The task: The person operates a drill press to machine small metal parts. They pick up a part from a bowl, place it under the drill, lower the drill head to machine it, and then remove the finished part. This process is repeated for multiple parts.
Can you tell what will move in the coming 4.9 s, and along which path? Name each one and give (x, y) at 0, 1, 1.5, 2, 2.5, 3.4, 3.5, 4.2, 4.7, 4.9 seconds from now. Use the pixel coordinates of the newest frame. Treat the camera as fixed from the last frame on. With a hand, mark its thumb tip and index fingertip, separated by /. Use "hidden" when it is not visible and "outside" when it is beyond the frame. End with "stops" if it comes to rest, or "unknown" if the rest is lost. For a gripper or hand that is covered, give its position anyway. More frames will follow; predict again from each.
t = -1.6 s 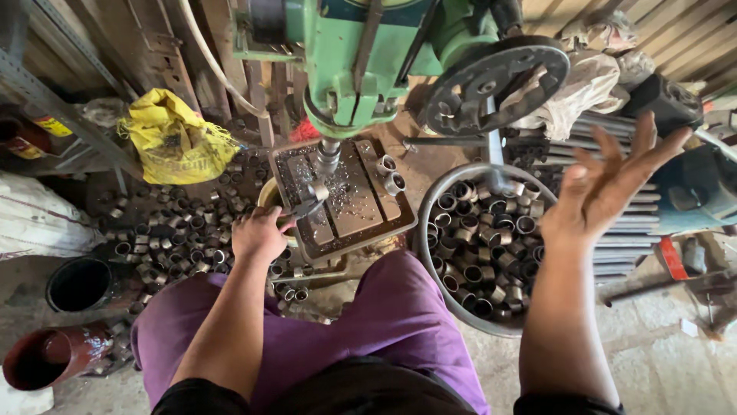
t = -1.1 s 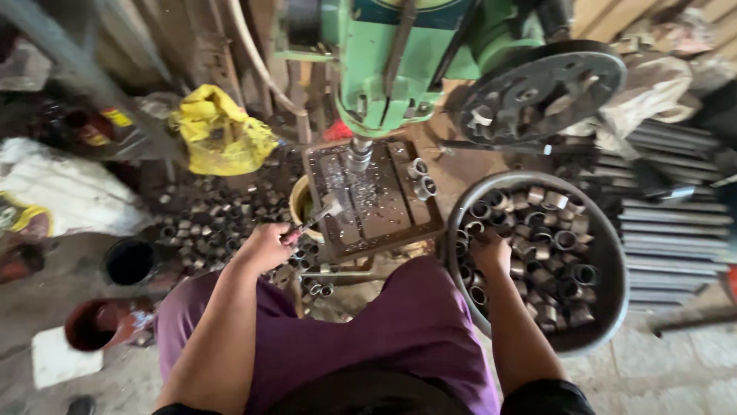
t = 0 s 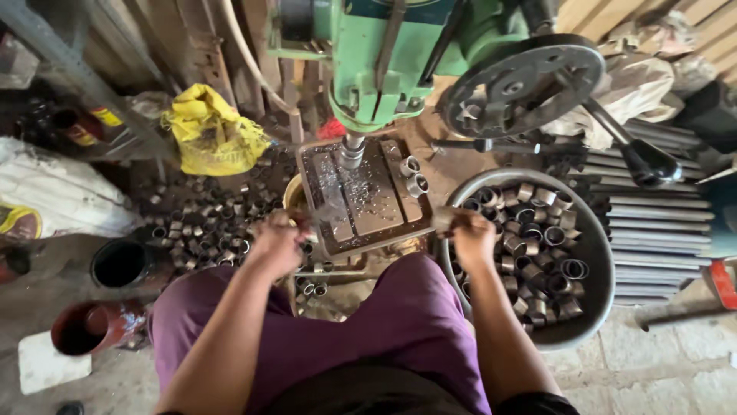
metal pliers: (302, 226) (336, 217) (332, 208) stops
drill press feed lever with black knobs: (610, 127) (610, 127) (601, 129) (568, 155) (552, 155) (536, 149) (534, 149) stops
short steel sleeve: (443, 219) (353, 202) (349, 195) (350, 191) stops
left hand: (297, 249)/(308, 229) (327, 226)/(318, 213) (321, 216)/(311, 206) (319, 215)/(314, 199) (319, 213)/(314, 197) (321, 214)/(314, 201) stops
right hand: (459, 222)/(452, 215) (457, 219)/(459, 205) (600, 149)/(602, 143) (560, 174)/(559, 161) (547, 172)/(546, 153) (526, 162)/(529, 151) (525, 162)/(528, 152) (522, 159)/(528, 150) (518, 157)/(522, 150) (518, 157)/(521, 151)

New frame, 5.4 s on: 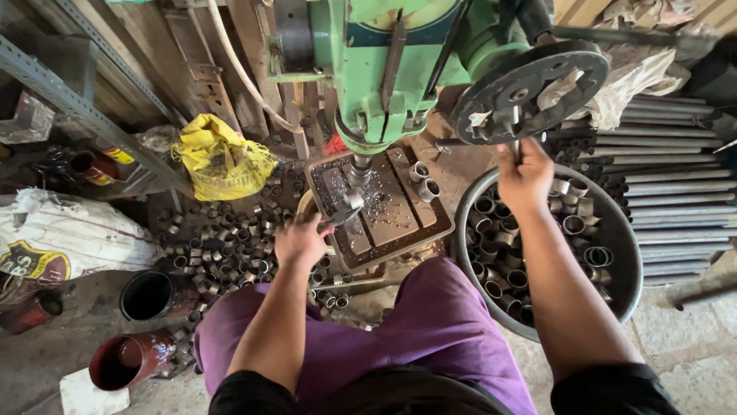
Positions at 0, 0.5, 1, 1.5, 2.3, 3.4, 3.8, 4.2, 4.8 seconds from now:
metal pliers: (339, 218) (340, 218) (339, 220) (338, 217) (340, 217) (324, 214) (288, 235) (247, 248) (307, 245)
drill press feed lever with black knobs: (516, 141) (555, 41) (596, 124) (547, 134) (535, 136) (648, 119) stops
short steel sleeve: (355, 201) (355, 201) (354, 203) (352, 200) (353, 200) (339, 195) (304, 216) hidden hidden
left hand: (332, 230)/(321, 226) (332, 226)/(321, 221) (331, 230)/(321, 219) (328, 229)/(317, 221) (327, 231)/(318, 221) (310, 232)/(303, 217) (281, 251)/(271, 247) (253, 257)/(226, 251) (310, 263)/(313, 253)
right hand: (504, 146)/(504, 148) (560, 53)/(542, 54) (576, 96)/(556, 102) (536, 145)/(538, 154) (530, 141)/(532, 149) (648, 192)/(708, 167) (484, 252)/(485, 243) (495, 247)/(503, 240) (489, 221)/(482, 211)

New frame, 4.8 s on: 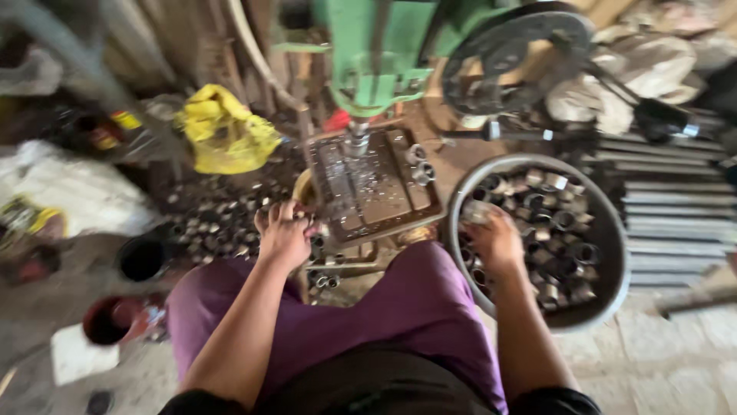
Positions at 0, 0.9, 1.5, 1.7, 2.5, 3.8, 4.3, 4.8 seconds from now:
metal pliers: (304, 219) (379, 231) (379, 227) (376, 227) (344, 197) stops
drill press feed lever with black knobs: (616, 90) (616, 90) (616, 90) (616, 90) (583, 108) (543, 123) (539, 121) (533, 123)
short steel sleeve: (474, 213) (408, 221) (408, 219) (403, 213) (360, 182) stops
left hand: (305, 237)/(309, 228) (355, 241)/(359, 240) (356, 238)/(355, 238) (349, 235)/(353, 227) (334, 206)/(322, 198) stops
right hand: (488, 215)/(483, 205) (417, 215)/(414, 218) (419, 212)/(416, 218) (421, 208)/(421, 205) (617, 138)/(625, 114) (529, 143)/(527, 141) (524, 137)/(526, 134) (520, 137)/(521, 136)

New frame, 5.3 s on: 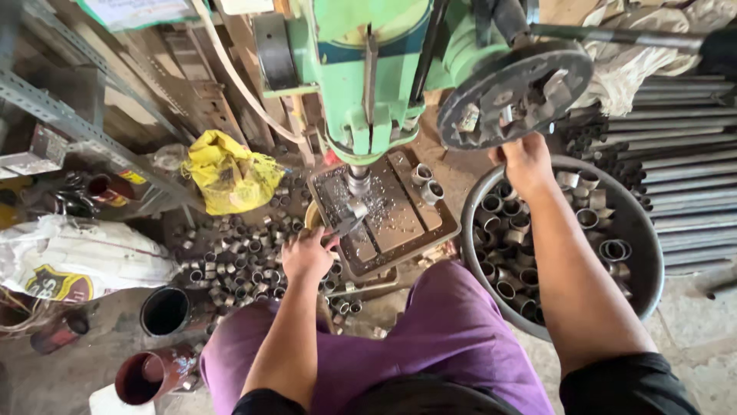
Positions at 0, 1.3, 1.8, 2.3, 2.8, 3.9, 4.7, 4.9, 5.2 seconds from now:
metal pliers: (343, 227) (343, 228) (343, 228) (345, 225) (321, 233) (255, 267) (389, 263) (387, 260) (372, 253)
drill press feed lever with black knobs: (512, 133) (547, 135) (526, 137) (625, 108) stops
short steel sleeve: (358, 209) (356, 211) (357, 212) (359, 209) (339, 214) hidden hidden hidden hidden
short steel sleeve: hidden hidden hidden hidden hidden (505, 238) (417, 248) (414, 247) (392, 234)
left hand: (336, 239)/(323, 235) (333, 240)/(318, 232) (334, 242)/(322, 237) (332, 239)/(322, 230) (308, 251)/(301, 239) (257, 280)/(235, 273) (370, 279)/(372, 272) (370, 277)/(371, 273) (352, 263)/(346, 251)
right hand: (509, 125)/(499, 138) (533, 152)/(532, 148) (514, 149)/(523, 158) (629, 153)/(688, 117) (547, 216)/(551, 207) (522, 235)/(512, 223) (424, 236)/(424, 242) (422, 234)/(420, 242) (431, 228)/(433, 225)

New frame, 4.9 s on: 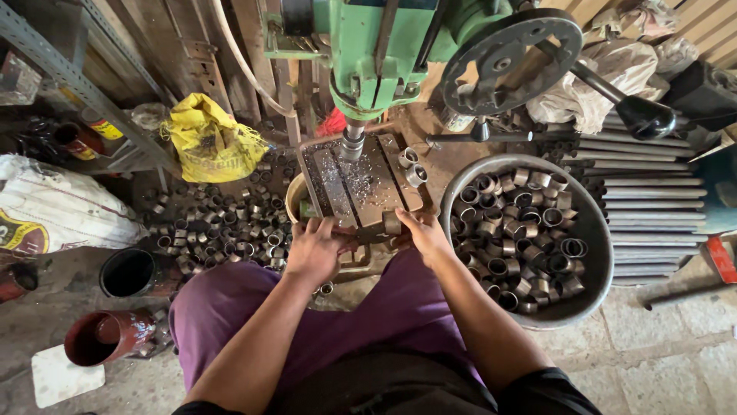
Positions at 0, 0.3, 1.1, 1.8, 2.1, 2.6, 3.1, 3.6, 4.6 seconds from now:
metal pliers: (364, 232) (349, 225) (328, 205) (329, 203) (326, 205) (327, 204) (327, 203) (328, 203) (326, 209)
drill press feed lever with black knobs: (599, 84) (599, 84) (581, 103) (536, 128) (521, 129) (517, 134) (517, 136) (514, 136) (551, 41)
short steel sleeve: (391, 222) (371, 209) (342, 188) (342, 187) (339, 188) (341, 188) (340, 188) (341, 187) (340, 194)
left hand: (345, 245)/(347, 243) (329, 233)/(325, 221) (320, 214)/(306, 209) (320, 212)/(307, 206) (320, 214)/(306, 208) (320, 213)/(307, 207) (319, 212)/(306, 207) (319, 212)/(305, 206) (317, 218)/(304, 212)
right hand: (401, 210)/(398, 219) (410, 205)/(411, 203) (595, 120)/(601, 104) (527, 139)/(525, 133) (512, 135)/(517, 123) (507, 136)/(511, 131) (504, 135)/(512, 132) (501, 134)/(505, 133) (551, 4)/(523, 13)

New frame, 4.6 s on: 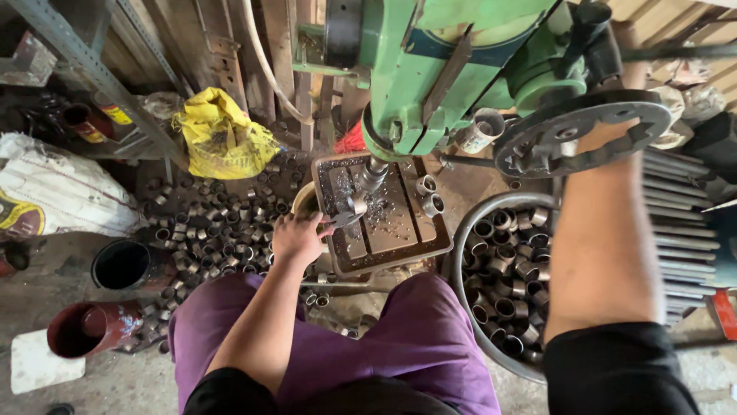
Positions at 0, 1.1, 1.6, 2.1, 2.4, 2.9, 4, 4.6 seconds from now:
metal pliers: (342, 219) (342, 217) (344, 217) (346, 215) (345, 215) (303, 194) (305, 188) (314, 190)
drill press feed lever with black knobs: (605, 75) (573, 170) (557, 167) (620, 180) (680, 159) (638, 173) stops
short steel sleeve: (358, 205) (358, 202) (359, 202) (361, 202) (361, 200) (322, 175) (320, 171) (328, 171)
red bristle brush: (352, 138) (352, 138) (352, 138) (352, 138) (352, 138) (352, 138) (363, 134) (413, 196)
left hand: (333, 228)/(320, 220) (332, 227)/(320, 220) (334, 226)/(320, 220) (336, 226)/(324, 217) (335, 224)/(324, 214) (287, 210)/(290, 204) (291, 205)/(295, 202) (300, 205)/(302, 197)
right hand: (618, 41)/(586, 46) (561, 183)/(561, 162) (543, 175)/(539, 180) (672, 201)/outside (663, 205)/outside (433, 206)/(428, 193) (378, 136)/(376, 121) (452, 203)/(457, 173)

